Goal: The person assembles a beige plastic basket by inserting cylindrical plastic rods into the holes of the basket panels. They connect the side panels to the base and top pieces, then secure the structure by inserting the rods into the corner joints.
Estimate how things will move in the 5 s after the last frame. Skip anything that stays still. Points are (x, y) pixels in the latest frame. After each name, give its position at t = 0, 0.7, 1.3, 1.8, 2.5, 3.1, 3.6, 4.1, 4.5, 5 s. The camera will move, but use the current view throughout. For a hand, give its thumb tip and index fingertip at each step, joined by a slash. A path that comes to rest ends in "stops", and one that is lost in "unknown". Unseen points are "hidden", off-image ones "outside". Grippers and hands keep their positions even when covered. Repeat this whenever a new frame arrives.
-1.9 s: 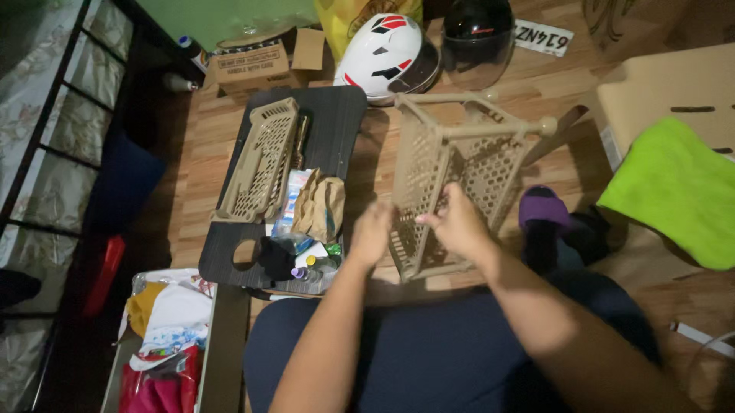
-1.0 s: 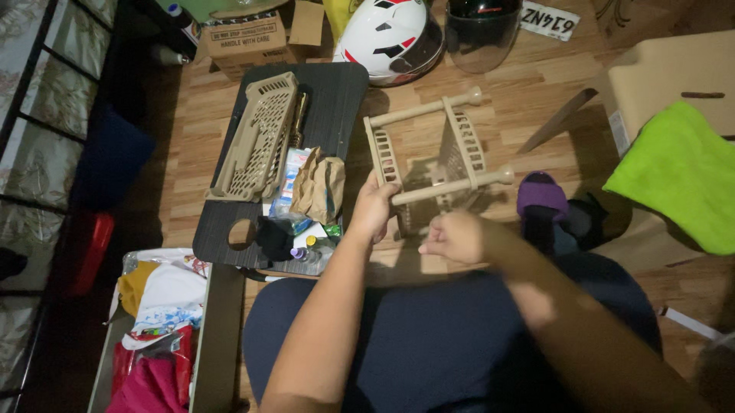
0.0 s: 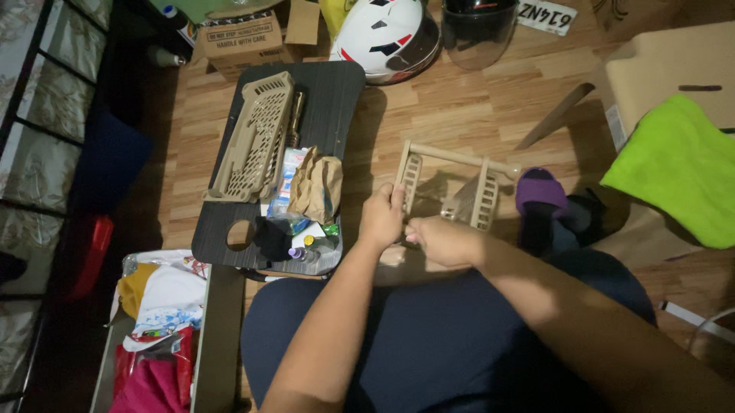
beige two-tier plastic basket rack: (446, 201) (451, 201) (445, 200) (441, 197) (440, 205) (442, 198) (459, 181) (461, 184) (462, 186) (454, 187)
left hand: (401, 185)/(397, 198) (419, 192)/(407, 207) (407, 185)/(401, 200) (399, 181)/(396, 196) (415, 191)/(413, 186) (419, 191)/(410, 189) (423, 190)/(407, 193) (428, 198)/(412, 200) (426, 192)/(410, 199) (427, 190)/(415, 202)
right hand: (410, 237)/(416, 238) (404, 248)/(407, 251) (415, 242)/(424, 243) (408, 235)/(416, 232) (430, 198)/(431, 201) (444, 183)/(450, 185) (450, 132)/(459, 138) (456, 160)/(481, 169) (462, 148)/(468, 158) (458, 144)/(475, 142)

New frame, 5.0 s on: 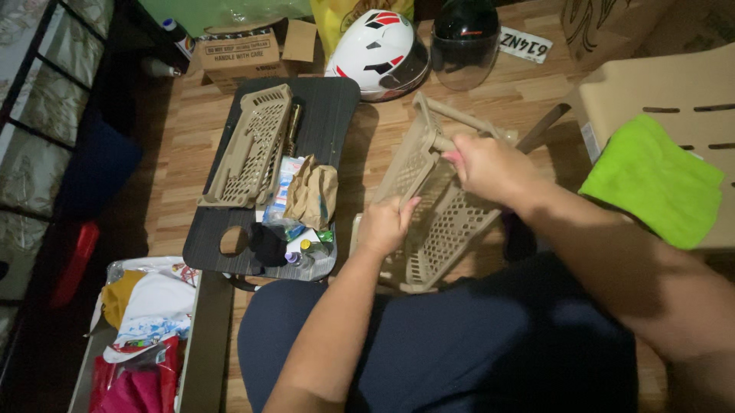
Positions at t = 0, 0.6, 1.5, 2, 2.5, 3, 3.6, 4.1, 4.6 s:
beige two-tier plastic basket rack: (442, 195) (448, 189) (432, 201) (432, 209) (444, 184) (446, 196) (442, 194) (440, 199) (422, 210)
left hand: (417, 198)/(405, 209) (413, 223)/(403, 217) (410, 208)/(412, 199) (419, 206)/(400, 196) (430, 218)/(410, 209) (425, 221)/(413, 209) (421, 218)/(410, 212) (417, 208)/(408, 203) (409, 189)/(401, 194)
right hand: (446, 154)/(461, 153) (441, 177)/(457, 173) (445, 179)/(457, 161) (431, 191)/(441, 190) (441, 201)/(440, 227) (429, 214)/(432, 231) (424, 210)/(430, 212) (425, 200)/(441, 197) (418, 228)/(427, 219)

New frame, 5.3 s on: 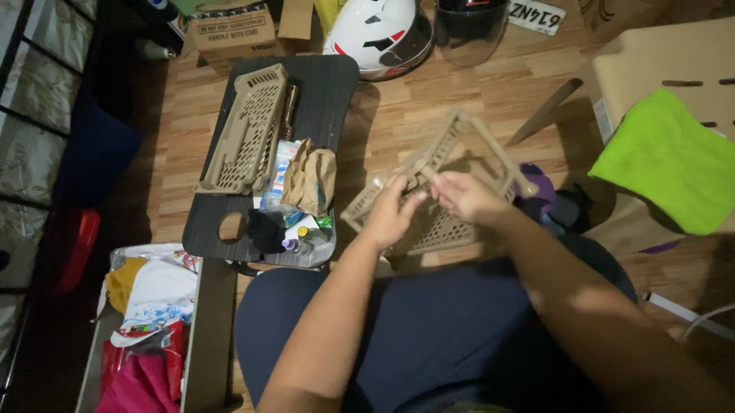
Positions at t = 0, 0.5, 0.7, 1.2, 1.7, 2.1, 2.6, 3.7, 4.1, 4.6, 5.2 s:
beige two-tier plastic basket rack: (436, 193) (443, 209) (446, 212) (436, 209) (436, 207) (454, 205) (447, 195) (455, 181) (440, 185) (438, 189) (448, 196)
left hand: (420, 193)/(411, 183) (419, 195)/(412, 193) (419, 195)/(412, 195) (417, 194)/(410, 195) (419, 195)/(410, 189) (417, 188)/(411, 198) (418, 189)/(408, 198) (420, 179)/(412, 187) (413, 175)/(410, 186) (402, 175)/(400, 184) (409, 179)/(404, 188)
right hand: (434, 181)/(432, 200) (434, 185)/(432, 205) (431, 188)/(426, 207) (430, 187)/(434, 190) (428, 187)/(433, 188) (420, 214)/(421, 228) (421, 223)/(420, 236) (421, 221)/(425, 222) (426, 215)/(428, 215) (422, 215)/(421, 200) (423, 201)/(426, 207)

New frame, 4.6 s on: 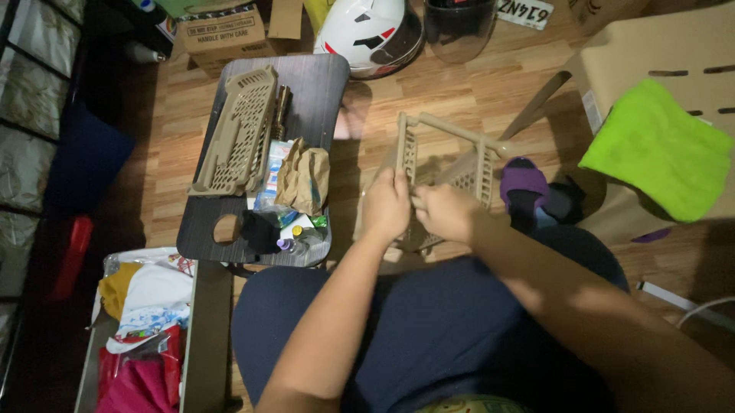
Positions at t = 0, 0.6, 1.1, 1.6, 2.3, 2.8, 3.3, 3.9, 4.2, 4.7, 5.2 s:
beige two-tier plastic basket rack: (436, 184) (447, 190) (443, 189) (438, 176) (429, 131) (402, 162) (439, 174) stops
left hand: (400, 170)/(398, 179) (407, 174)/(402, 183) (408, 177)/(401, 182) (423, 190)/(407, 184) (392, 157)/(381, 168) (383, 151)/(376, 157) (421, 193)/(402, 186) (419, 209)/(414, 199) (418, 211)/(409, 200) (416, 213)/(409, 207) (417, 205)/(416, 190)
right hand: (420, 210)/(419, 195) (421, 196)/(424, 202) (418, 193)/(430, 193) (450, 157)/(455, 152) (421, 211)/(426, 193) (401, 235)/(417, 229) (435, 173)/(447, 185) (441, 187)/(434, 209) (429, 195)/(427, 209) (425, 197)/(430, 198) (419, 195)/(434, 191)

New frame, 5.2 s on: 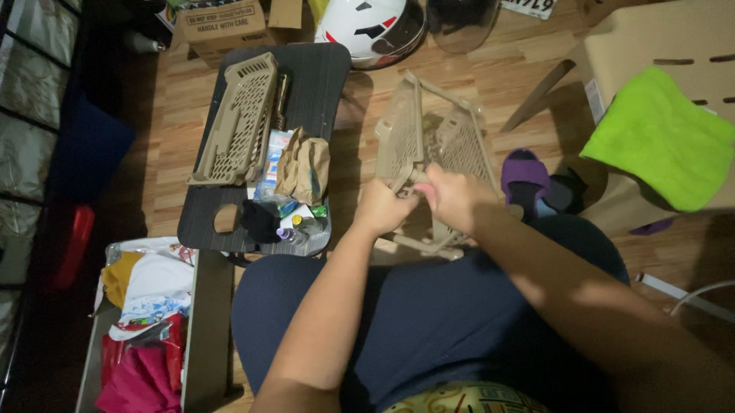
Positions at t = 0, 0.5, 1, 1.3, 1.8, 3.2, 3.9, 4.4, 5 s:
beige two-tier plastic basket rack: (434, 166) (428, 172) (424, 185) (431, 192) (436, 192) (436, 200) (440, 195) (438, 185) (457, 135)
beige plastic rod with foot: hidden hidden (437, 235) (443, 213) (452, 208) (444, 214) (446, 210) (463, 179) (569, 145)
left hand: (417, 197)/(416, 182) (411, 189)/(405, 188) (389, 160)/(398, 170) (390, 158)/(402, 162) (410, 172)/(405, 179) (407, 163)/(404, 179) (403, 162)/(402, 178) (392, 160)/(389, 155) (336, 147)/(333, 153)
right hand: (418, 186)/(433, 182) (422, 176)/(434, 168) (400, 236)/(406, 237) (409, 207)/(420, 210) (428, 172)/(421, 193) (413, 182)/(424, 187) (412, 183)/(425, 184) (438, 170)/(446, 171) (575, 115)/(560, 134)

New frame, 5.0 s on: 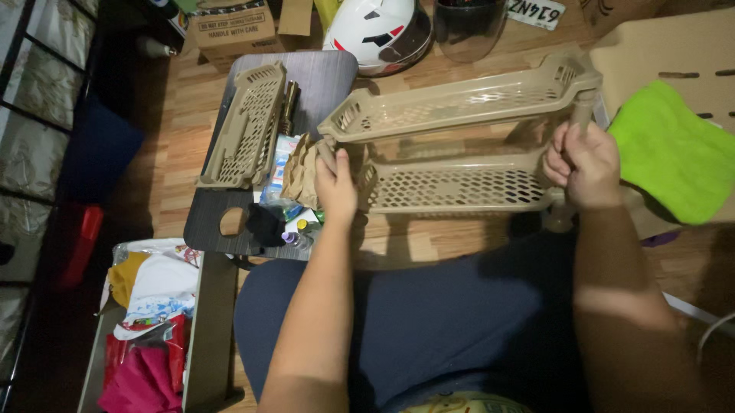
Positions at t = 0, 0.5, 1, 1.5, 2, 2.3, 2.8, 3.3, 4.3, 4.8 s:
beige two-tier plastic basket rack: (459, 143) (459, 154) (449, 181) (451, 181) (451, 189) (446, 187) (455, 187) (441, 182) (441, 158) (434, 161)
beige plastic rod with foot: (571, 155) (545, 160) (477, 192) (486, 192) (477, 201) (499, 182) (445, 124) stops
left hand: (340, 154)/(337, 160) (371, 167)/(319, 148) (418, 193)/(417, 173) (416, 194)/(415, 174) (413, 195)/(407, 185) (416, 199)/(413, 179) (417, 201)/(414, 182) (394, 190)/(399, 170) (363, 156)/(377, 161) (398, 200)/(404, 181)
right hand: (576, 126)/(562, 144) (529, 137)/(523, 150) (457, 177)/(459, 198) (458, 178)/(458, 176) (446, 199)/(463, 199) (472, 167)/(483, 176) (501, 133)/(511, 123) (488, 151)/(499, 150) (453, 220)/(452, 217) (416, 262)/(431, 251)

